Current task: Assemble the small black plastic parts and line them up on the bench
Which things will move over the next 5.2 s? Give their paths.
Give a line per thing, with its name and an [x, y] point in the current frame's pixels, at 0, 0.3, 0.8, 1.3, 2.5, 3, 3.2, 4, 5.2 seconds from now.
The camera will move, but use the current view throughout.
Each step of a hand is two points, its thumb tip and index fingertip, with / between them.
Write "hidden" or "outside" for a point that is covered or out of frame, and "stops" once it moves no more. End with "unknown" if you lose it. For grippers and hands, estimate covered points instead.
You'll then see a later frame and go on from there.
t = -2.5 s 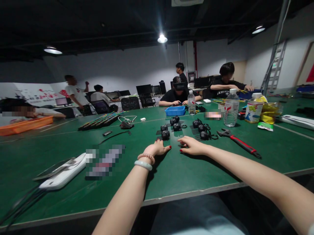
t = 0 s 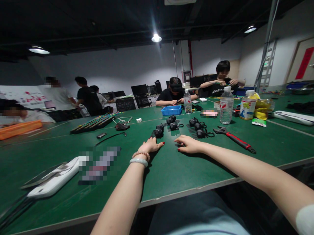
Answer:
black plastic part with round threaded body: [173, 126] [173, 126] [173, 126] [173, 126] [174, 125] [174, 126] [174, 125] [174, 127] [176, 135]
left hand: [165, 143]/[157, 139] [164, 142]/[157, 138] [164, 142]/[157, 136] [174, 139]/[167, 135] [179, 129]/[176, 131] [179, 130]/[175, 131] [179, 130]/[175, 131] [179, 130]/[174, 131] [181, 142]/[176, 138]
right hand: [179, 150]/[174, 143] [180, 151]/[174, 143] [179, 148]/[174, 141] [178, 141]/[176, 134] [177, 130]/[179, 125] [178, 131]/[179, 127] [178, 131]/[179, 127] [176, 131]/[179, 127] [180, 145]/[181, 142]

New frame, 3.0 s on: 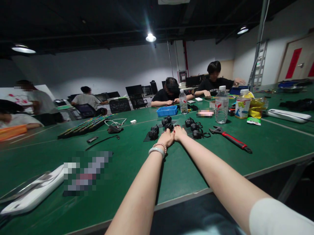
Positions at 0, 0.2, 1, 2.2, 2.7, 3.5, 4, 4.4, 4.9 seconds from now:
black plastic part with round threaded body: [169, 127] [169, 127] [170, 128] [171, 137] [170, 141] stops
left hand: [175, 131]/[171, 133] [175, 131]/[171, 133] [175, 132]/[170, 133] [176, 145]/[171, 140] [167, 142]/[166, 136] [170, 145]/[169, 134] stops
right hand: [173, 132]/[175, 128] [173, 133]/[175, 128] [172, 133]/[174, 129] [176, 148]/[177, 145] [177, 146]/[180, 143] [176, 146]/[174, 132] [176, 147]/[173, 133] stops

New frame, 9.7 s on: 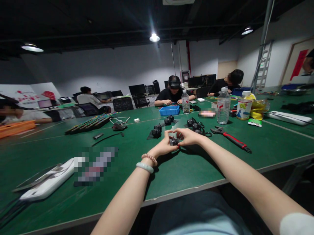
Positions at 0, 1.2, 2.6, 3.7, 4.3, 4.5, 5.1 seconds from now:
right hand: [180, 145]/[173, 134] [180, 145]/[174, 135] [179, 143]/[176, 138] [177, 140]/[175, 140] [177, 138]/[180, 143] [177, 137]/[180, 143] [177, 136]/[177, 139]

